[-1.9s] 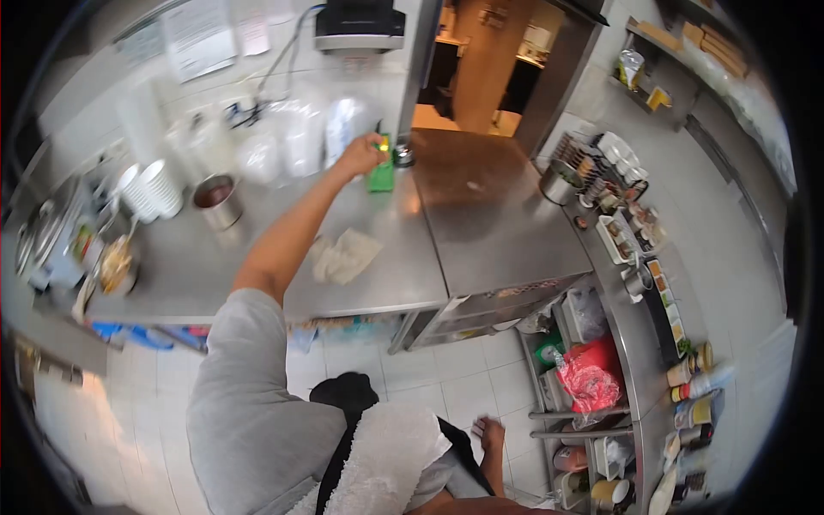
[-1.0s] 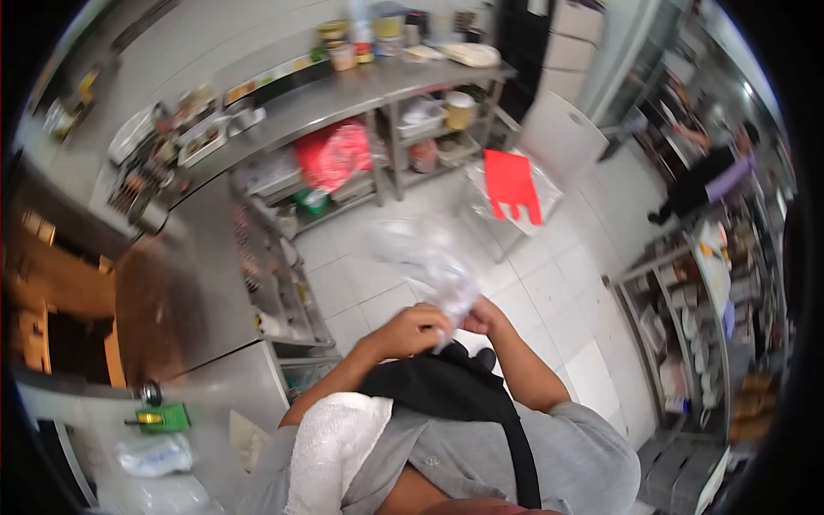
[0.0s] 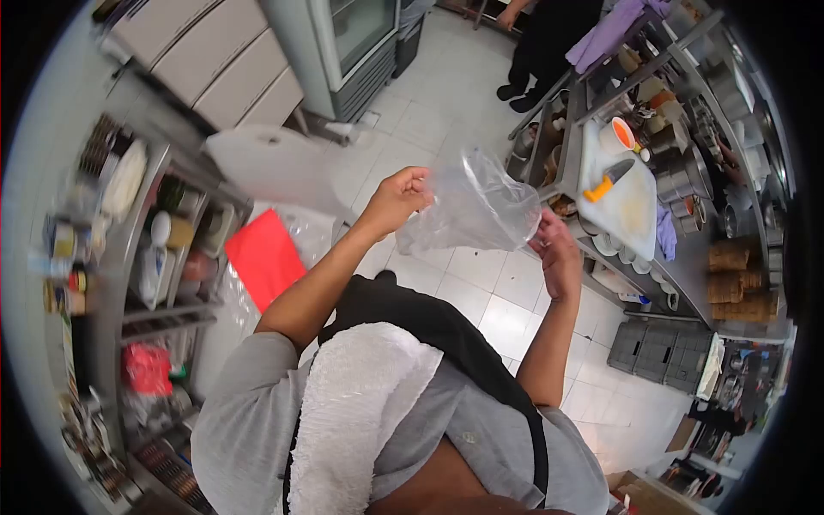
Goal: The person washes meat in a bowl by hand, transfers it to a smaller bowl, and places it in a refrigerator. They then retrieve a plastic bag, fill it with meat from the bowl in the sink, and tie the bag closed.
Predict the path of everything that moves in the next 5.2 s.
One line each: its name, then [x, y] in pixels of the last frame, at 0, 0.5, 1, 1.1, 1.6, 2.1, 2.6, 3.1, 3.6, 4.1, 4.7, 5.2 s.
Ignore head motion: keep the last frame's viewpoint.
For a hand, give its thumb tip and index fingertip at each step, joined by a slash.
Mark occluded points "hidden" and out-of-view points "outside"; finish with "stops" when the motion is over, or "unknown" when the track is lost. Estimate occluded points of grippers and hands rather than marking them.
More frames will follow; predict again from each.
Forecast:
clear plastic bag: [470, 206] [485, 72] [470, 2] outside outside outside outside outside outside outside outside outside
left hand: [430, 198]/[432, 180] [480, 59]/[475, 59] outside/[454, 2] outside outside outside outside outside outside outside outside outside
right hand: [537, 236]/[537, 214] [495, 74]/[494, 77] [489, 4]/[487, 4] [491, 6]/[489, 7] outside outside outside outside outside outside outside outside

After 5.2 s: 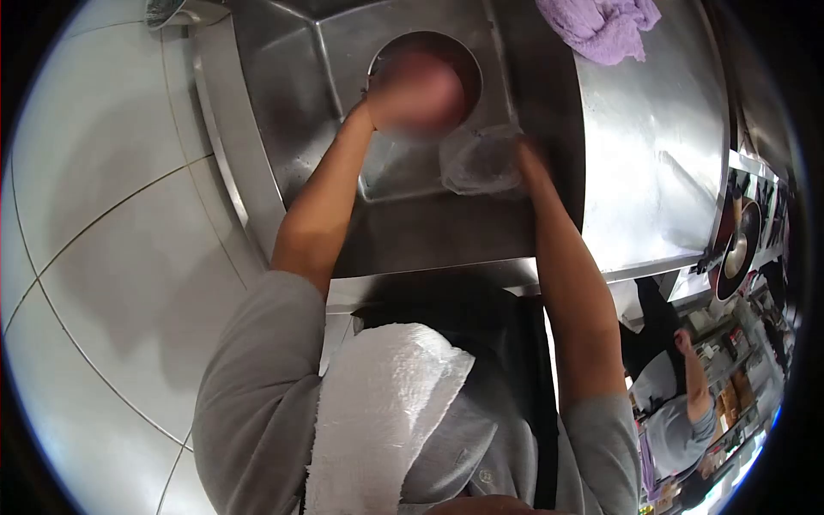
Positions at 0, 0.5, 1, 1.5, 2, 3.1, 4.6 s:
clear plastic bag: [482, 161] [490, 160] [492, 161] [498, 157] [491, 149] stops
raw meat pieces: [427, 93] [490, 163] [487, 158] [488, 154] [490, 147] stops
left hand: [434, 99]/[437, 91] [484, 158]/[484, 150] [446, 97]/[434, 73] [492, 146]/[498, 141] [459, 80]/[453, 68] [469, 111]/[467, 116] [454, 155]/[458, 149]
right hand: [516, 138]/[514, 145] [503, 139]/[496, 143] [512, 147]/[511, 152] [510, 136]/[507, 142] [512, 134]/[510, 136] [512, 130]/[509, 134] [505, 125]/[498, 127]

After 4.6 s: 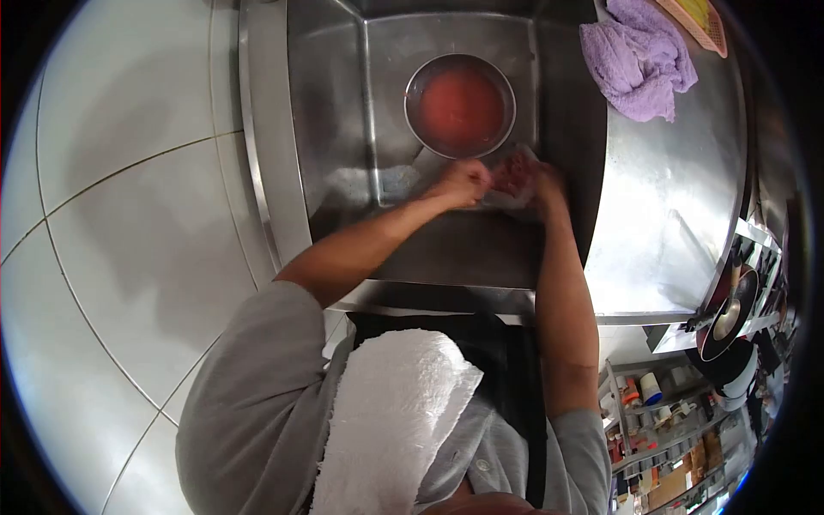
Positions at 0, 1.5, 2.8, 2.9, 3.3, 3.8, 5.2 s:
clear plastic bag: [514, 178] [524, 180] [526, 218] [537, 232] [656, 329] [687, 332] hidden
round steel bowl: [460, 107] [460, 107] [460, 107] [460, 107] [470, 107] [398, 36] hidden
raw meat pieces: [512, 175] hidden [523, 207] [533, 218] [635, 288] [679, 315] hidden
left hand: [475, 178]/[480, 173] [511, 170]/[519, 168] [504, 173]/[512, 164] [504, 169]/[515, 157] [458, 155]/[458, 140] [298, 109]/[341, 109] unknown
right hand: [528, 159]/[522, 159] [533, 160]/[531, 165] [573, 214]/[561, 207] [600, 230]/[587, 218] [730, 401]/[737, 371] [738, 372]/[741, 353] unknown

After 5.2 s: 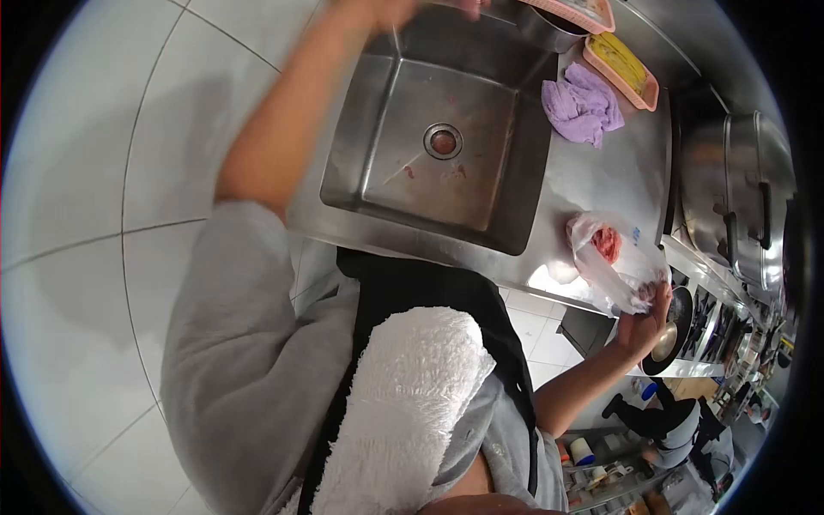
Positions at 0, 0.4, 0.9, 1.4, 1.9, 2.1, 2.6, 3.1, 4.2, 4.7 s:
clear plastic bag: hidden [613, 264] [614, 276] [616, 284] [612, 275] [612, 267] [613, 268] [609, 259] [595, 235] [594, 251]
raw meat pieces: hidden [599, 240] [603, 258] [605, 267] [600, 257] [601, 249] [602, 253] [599, 244] [592, 248] [580, 261]
metal sink strainer: [443, 142] [443, 142] [443, 142] [443, 142] [443, 142] [443, 142] [443, 142] [445, 146] [278, 447] [288, 371]

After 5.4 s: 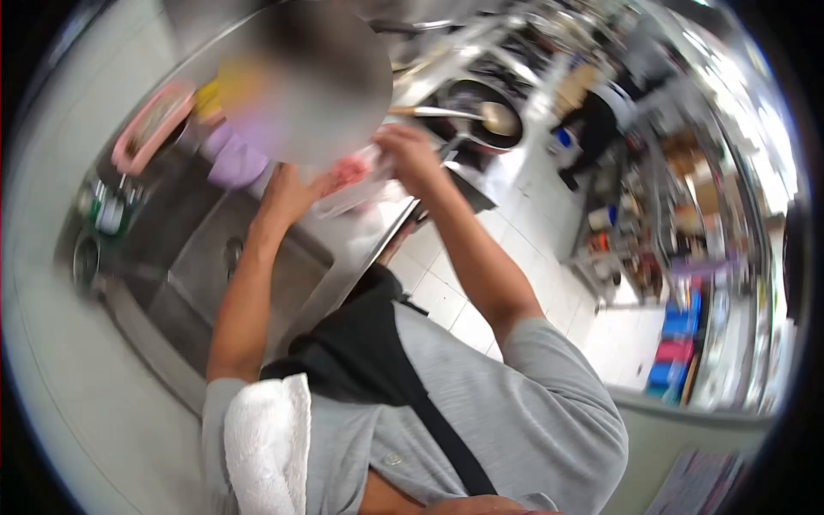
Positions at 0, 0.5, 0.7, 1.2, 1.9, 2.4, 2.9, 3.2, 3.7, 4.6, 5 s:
clear plastic bag: [353, 180] [382, 162] [371, 159] [332, 141] [303, 225] [314, 227] [344, 195] [350, 186] [332, 171] [330, 241] [249, 137]
raw meat pieces: [345, 174] [379, 174] [374, 160] [313, 174] [307, 194] [313, 206] [326, 195] [344, 194] [310, 207] [274, 153] [252, 119]
metal sink strainer: [299, 343] [250, 228] stops
left hand: [318, 174]/[290, 153] [320, 107]/[316, 112] [370, 122]/[364, 124] [251, 162]/[249, 153] [309, 134]/[306, 123] [319, 161]/[321, 156] [296, 205]/[315, 178] [286, 209]/[283, 164] [296, 208]/[323, 221] [325, 218]/[317, 202] [236, 211]/[245, 202]
right hand: [381, 134]/[376, 136] [438, 193]/[451, 144] [341, 177]/[346, 137] [326, 115]/[302, 124] [329, 237]/[316, 208] [335, 204]/[330, 207] [382, 158]/[366, 157] [411, 220]/[409, 163] [315, 170]/[309, 159] [315, 177]/[306, 185] [266, 175]/[259, 190]

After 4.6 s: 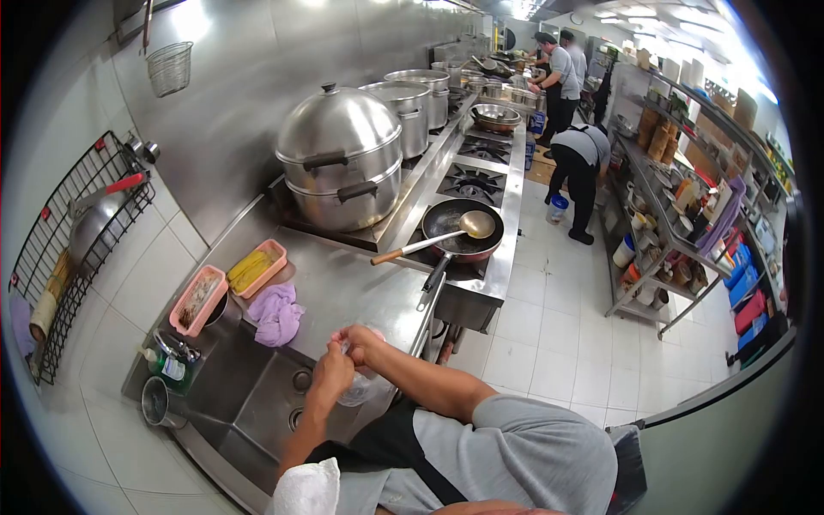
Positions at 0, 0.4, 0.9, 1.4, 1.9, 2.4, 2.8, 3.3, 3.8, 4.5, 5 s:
clear plastic bag: [357, 373] [272, 308] [329, 369] [332, 345] [349, 332] [354, 331] [388, 335] [504, 346] [609, 298] [693, 290] [722, 291]
raw meat pieces: [294, 316] [271, 296] [329, 371] [330, 341] [347, 330] [351, 330] [384, 337] [500, 345] [621, 319] [694, 293] [722, 292]
purple cloth: [276, 314] [276, 314] [276, 314] [276, 314] [276, 314] [276, 314] [285, 296] [304, 298] hidden hidden hidden
left hand: [344, 356]/[337, 346] [277, 360]/[282, 353] [315, 334]/[312, 333] [338, 357]/[329, 350] [357, 349]/[346, 340] [368, 338]/[364, 335] [308, 293]/[297, 282] [340, 282]/[331, 269] [609, 312]/[612, 297] [696, 284]/[692, 294] [724, 289]/[723, 295]
right hand: [335, 328]/[330, 336] [288, 332]/[287, 342] [322, 350]/[329, 348] [337, 339]/[329, 346] [355, 344]/[359, 344] [370, 330]/[376, 329] [411, 321]/[415, 322] [517, 344]/[520, 343] [622, 284]/[622, 283] [699, 293]/[695, 296] [724, 292]/[724, 296]

